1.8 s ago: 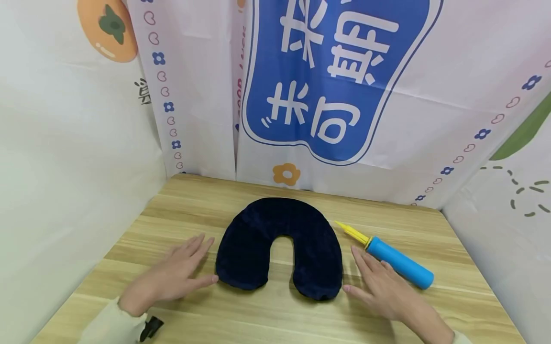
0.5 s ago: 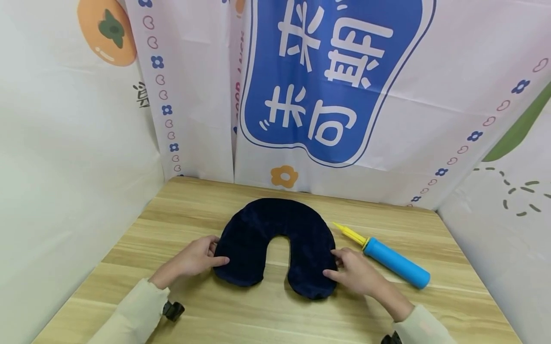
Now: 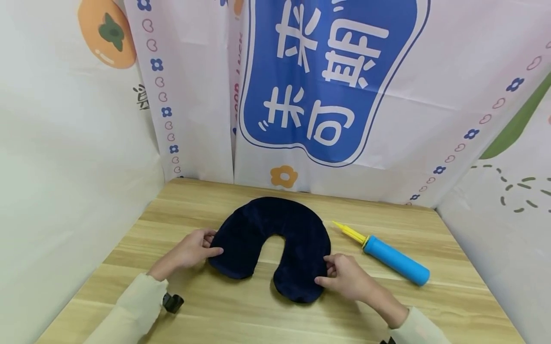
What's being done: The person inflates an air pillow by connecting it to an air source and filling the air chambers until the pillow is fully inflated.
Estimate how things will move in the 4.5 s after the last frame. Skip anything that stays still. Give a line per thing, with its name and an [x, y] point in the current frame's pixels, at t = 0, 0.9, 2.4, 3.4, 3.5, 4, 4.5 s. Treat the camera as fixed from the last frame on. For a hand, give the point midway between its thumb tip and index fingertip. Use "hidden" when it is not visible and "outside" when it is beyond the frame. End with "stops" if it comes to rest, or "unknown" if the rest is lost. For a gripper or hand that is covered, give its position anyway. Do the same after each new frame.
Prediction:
navy U-shaped inflatable neck pillow: [276, 219] [277, 218] [292, 230] [297, 251] [297, 251] [293, 260] [286, 270]
left hand: [213, 241] [206, 256] [242, 287] [216, 268] [213, 275] [212, 266] [207, 244]
right hand: [312, 268] [318, 244] [316, 237] [319, 266] [319, 255] [316, 251] [318, 271]

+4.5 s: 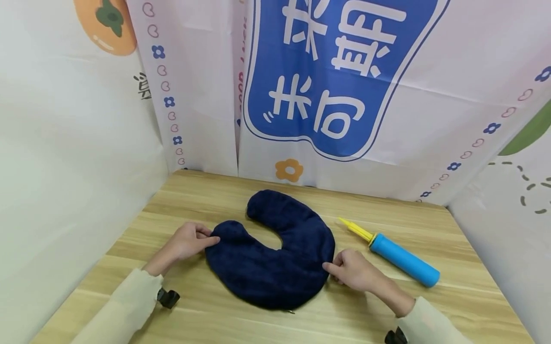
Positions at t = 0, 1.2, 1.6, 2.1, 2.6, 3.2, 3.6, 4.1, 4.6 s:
navy U-shaped inflatable neck pillow: [289, 268] [283, 273] [282, 272] [284, 256] [283, 254] [284, 254] [284, 253] [286, 252] [286, 248]
left hand: [209, 239] [212, 235] [213, 258] [219, 235] [214, 237] [243, 270] [251, 280] [253, 275] [256, 264]
right hand: [322, 270] [330, 266] [325, 253] [325, 236] [323, 239] [291, 284] [274, 297] [264, 293] [258, 280]

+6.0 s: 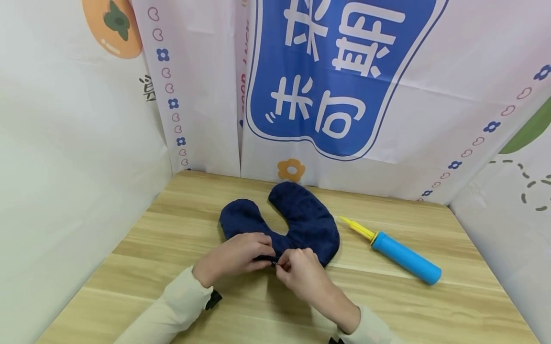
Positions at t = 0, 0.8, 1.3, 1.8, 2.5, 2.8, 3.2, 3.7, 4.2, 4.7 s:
left hand: [265, 261] [264, 261] [264, 261] [273, 263] [271, 263] [278, 261] [277, 262] [277, 262] [275, 262] [290, 262]
right hand: [270, 267] [277, 268] [285, 271] [284, 268] [293, 272] [293, 267] [297, 269] [295, 268] [304, 270] [299, 266]

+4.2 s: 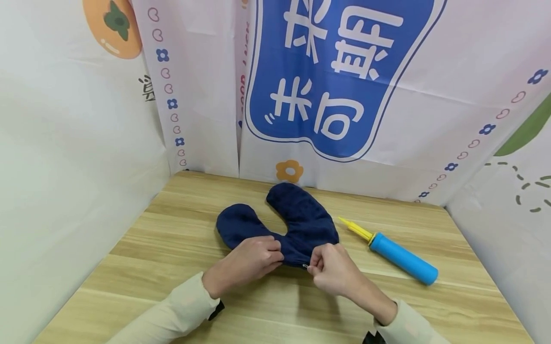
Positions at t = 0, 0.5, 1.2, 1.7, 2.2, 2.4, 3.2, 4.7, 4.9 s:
navy U-shaped inflatable neck pillow: [291, 245] [299, 239] [292, 242] [292, 231] [284, 240] [281, 235] [274, 241] [267, 256] [267, 255]
left hand: [274, 262] [289, 263] [278, 256] [290, 255] [277, 255] [286, 260] [289, 259] [236, 278] [234, 272]
right hand: [303, 270] [298, 267] [312, 260] [306, 260] [315, 256] [307, 255] [318, 247] [303, 263] [303, 260]

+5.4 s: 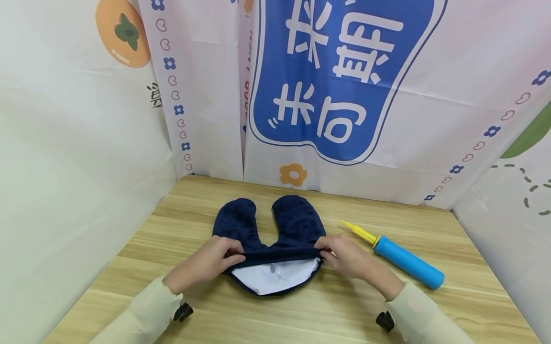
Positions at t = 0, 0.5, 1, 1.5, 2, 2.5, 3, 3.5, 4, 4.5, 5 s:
navy U-shaped inflatable neck pillow: [270, 255] [270, 254] [271, 253] [276, 252] [277, 252] [280, 252] [280, 253] [280, 254] [281, 253] [281, 254] [282, 245]
left hand: [237, 258] [238, 255] [251, 254] [269, 263] [266, 261] [270, 267] [269, 273] [271, 274] [269, 276] [270, 276] [273, 260]
right hand: [310, 252] [309, 248] [304, 249] [303, 249] [312, 250] [352, 249] [394, 258] [395, 261] [392, 260] [396, 263] [392, 253]

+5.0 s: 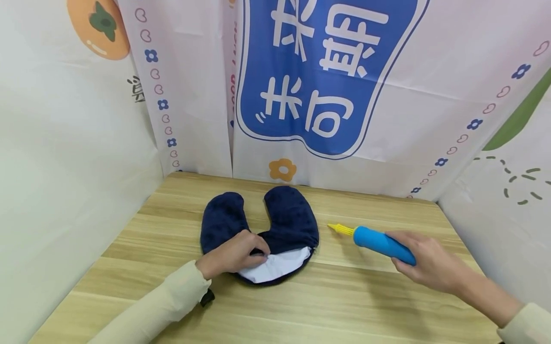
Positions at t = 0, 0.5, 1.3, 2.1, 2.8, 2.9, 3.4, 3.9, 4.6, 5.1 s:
blue hand pump with yellow nozzle: [379, 242] [362, 226] [317, 234] [309, 239] [309, 240] [307, 241] [305, 244] [312, 244] [308, 246] [303, 247]
left hand: [262, 256] [264, 236] stops
right hand: [379, 246] [365, 231] [332, 238] [328, 243] [328, 247] [327, 249] [322, 257] [330, 255] [311, 266] [311, 272]

